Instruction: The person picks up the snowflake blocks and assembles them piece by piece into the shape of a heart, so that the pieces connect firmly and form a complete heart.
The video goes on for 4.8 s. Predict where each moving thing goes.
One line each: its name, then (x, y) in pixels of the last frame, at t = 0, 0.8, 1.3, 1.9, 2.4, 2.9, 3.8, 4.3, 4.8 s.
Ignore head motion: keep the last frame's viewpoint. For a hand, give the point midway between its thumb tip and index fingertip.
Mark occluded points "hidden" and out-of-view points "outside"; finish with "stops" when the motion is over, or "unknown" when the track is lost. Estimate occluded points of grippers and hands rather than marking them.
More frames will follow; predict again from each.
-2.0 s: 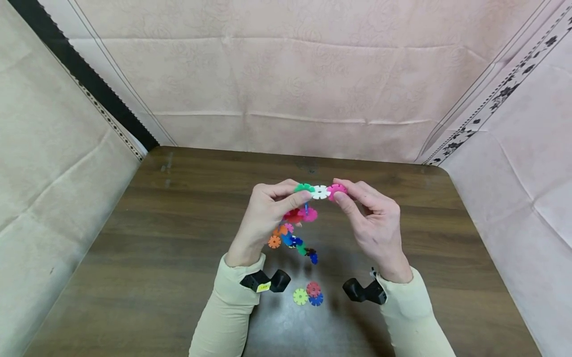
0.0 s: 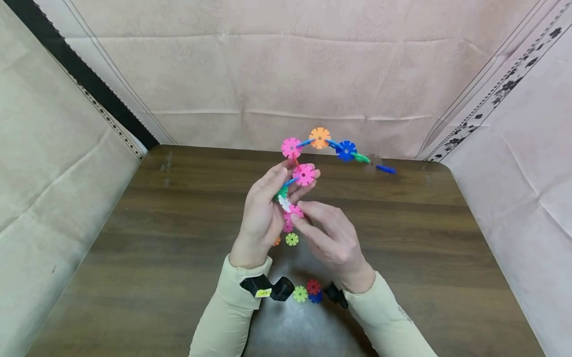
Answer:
multicolored snowflake block chain: (305, 175) (302, 178) (301, 178) (296, 191) (303, 199) (306, 189) (307, 185) (304, 187) (295, 181)
left hand: (290, 165) (286, 165) (286, 166) (286, 174) (290, 178) (287, 174) (289, 171) (286, 168) (274, 162)
right hand: (292, 220) (288, 219) (287, 220) (356, 174) (335, 193) (338, 191) (338, 189) (337, 192) (324, 243)

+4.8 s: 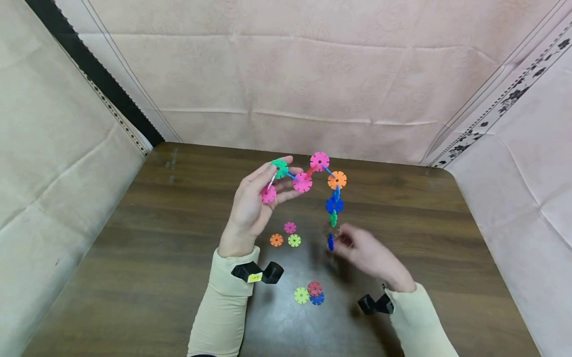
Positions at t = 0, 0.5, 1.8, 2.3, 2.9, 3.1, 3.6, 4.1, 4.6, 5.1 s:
multicolored snowflake block chain: (303, 182) (307, 179) (314, 184) (319, 187) (324, 190) (319, 185) (309, 180) (308, 178) (312, 179) (298, 179)
red snowflake block: (315, 288) (313, 288) (296, 221) (299, 221) (304, 220) (302, 216) (295, 213) (296, 215) (296, 216) (278, 210)
blue snowflake block: (317, 298) (317, 298) (317, 298) (317, 298) (317, 298) (317, 298) (317, 298) (317, 298) (317, 298) (313, 284)
left hand: (282, 163) (283, 162) (290, 171) (297, 173) (304, 176) (297, 172) (284, 167) (282, 168) (286, 169) (278, 162)
right hand: (328, 245) (314, 291) (291, 227) (292, 224) (295, 222) (293, 221) (291, 223) (294, 225) (292, 224) (304, 284)

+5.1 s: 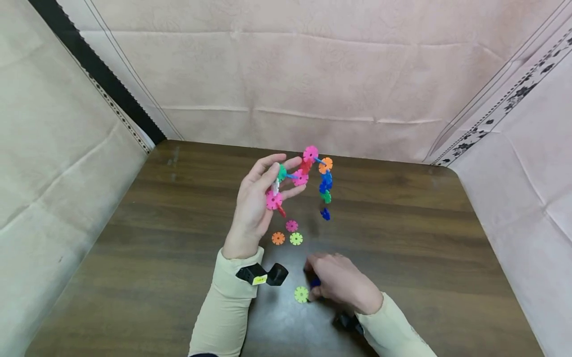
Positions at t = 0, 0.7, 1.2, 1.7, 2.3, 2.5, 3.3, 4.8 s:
multicolored snowflake block chain: (300, 178) (301, 183) (300, 177) (303, 176) (305, 176) (306, 176) (313, 180) (305, 161)
red snowflake block: (281, 209) (273, 212) (276, 210) (282, 212) (283, 212) (283, 211) (286, 212) (274, 185)
blue snowflake block: (316, 284) (316, 287) (295, 256) (293, 225) (290, 226) (291, 225) (294, 222) (284, 197)
right hand: (306, 283) (315, 289) (293, 258) (292, 227) (289, 227) (290, 226) (293, 222) (286, 229)

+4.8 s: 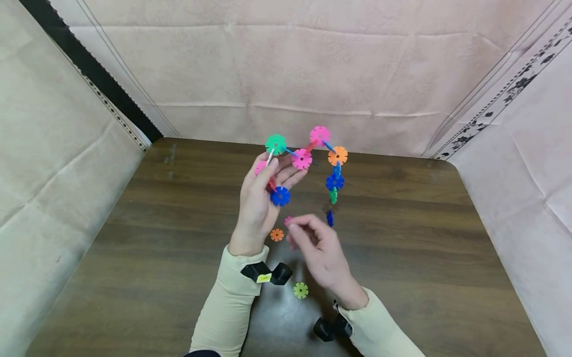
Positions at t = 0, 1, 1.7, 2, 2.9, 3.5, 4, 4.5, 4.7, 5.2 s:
multicolored snowflake block chain: (302, 159) (293, 155) (294, 156) (302, 159) (303, 160) (304, 160) (306, 161) (316, 165) (312, 161) (281, 150)
red snowflake block: (272, 183) (267, 185) (269, 186) (277, 188) (278, 189) (279, 190) (282, 191) hidden hidden hidden
blue snowflake block: (281, 196) (275, 195) (278, 195) (285, 198) (285, 199) (286, 199) (289, 201) (291, 197) (289, 197) (265, 187)
lime green snowflake block: (301, 290) (298, 288) (295, 226) (299, 213) (297, 212) (296, 211) (294, 210) (296, 207) (294, 207) (272, 197)
left hand: (277, 155) (271, 154) (274, 154) (282, 158) (285, 161) (284, 161) (286, 162) (296, 161) (293, 169) (263, 160)
right hand: (285, 228) (295, 292) (291, 230) (296, 217) (295, 215) (292, 215) (291, 215) (292, 212) (291, 212) (280, 239)

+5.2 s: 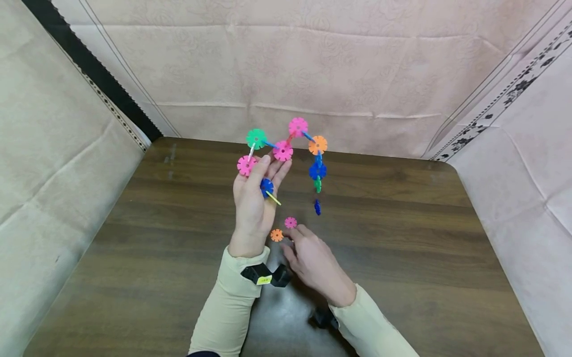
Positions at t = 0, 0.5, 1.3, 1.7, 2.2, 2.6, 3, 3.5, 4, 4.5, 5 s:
multicolored snowflake block chain: (282, 151) (289, 153) (284, 151) (281, 151) (290, 154) (292, 155) (299, 157) (303, 157) (296, 144) (280, 138) (289, 141)
red snowflake block: hidden hidden hidden hidden hidden hidden (265, 178) (269, 176) (261, 162) (246, 163) (256, 166)
blue snowflake block: (266, 187) (272, 190) (269, 188) (267, 188) (274, 190) (275, 191) (279, 190) (284, 190) (267, 175) (255, 175) (263, 177)
lime green snowflake block: (273, 197) (278, 200) (275, 198) (273, 198) (279, 200) (279, 201) (282, 201) (284, 198) (273, 187) (263, 187) (270, 192)
lime green snowflake block: (293, 235) (293, 234) (285, 230) (288, 226) (293, 212) (292, 212) (294, 213) (296, 207) (280, 200) (270, 199) (277, 204)
left hand: (265, 160) (270, 161) (265, 162) (263, 160) (271, 164) (273, 164) (280, 168) (286, 163) (273, 158) (261, 155) (268, 157)
right hand: (281, 240) (290, 240) (284, 233) (283, 223) (293, 213) (292, 212) (293, 212) (296, 207) (295, 209) (286, 233) (286, 226)

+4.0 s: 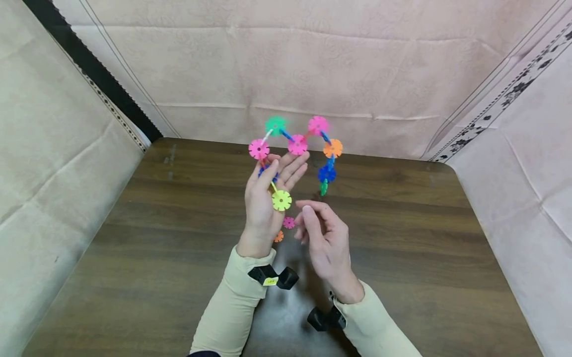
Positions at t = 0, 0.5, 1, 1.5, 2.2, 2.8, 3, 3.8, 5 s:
multicolored snowflake block chain: (298, 145) (282, 140) (290, 142) (290, 142) (284, 140) (285, 141) (288, 142) (286, 145) (261, 138)
red snowflake block: (263, 163) (248, 164) (257, 167) (258, 167) (253, 165) (255, 168) (257, 168) (255, 172) (236, 168)
blue snowflake block: (269, 176) (257, 176) (265, 178) (266, 178) (261, 176) (263, 179) (265, 179) (271, 183) (253, 179)
lime green snowflake block: (274, 187) (264, 188) (272, 192) (274, 192) (270, 188) (273, 191) (275, 191) (275, 195) (256, 188)
lime green snowflake block: (282, 200) (272, 200) (279, 205) (281, 205) (280, 200) (282, 201) (284, 202) (285, 205) (266, 197)
pink snowflake block: (289, 223) (289, 223) (285, 226) (289, 225) (287, 229) (297, 214) (298, 214) (295, 217) (279, 209)
left hand: (275, 159) (263, 156) (270, 158) (271, 158) (266, 156) (267, 159) (270, 163) (271, 155) (248, 160)
right hand: (297, 210) (286, 234) (286, 227) (285, 226) (286, 232) (295, 222) (295, 220) (290, 223) (277, 237)

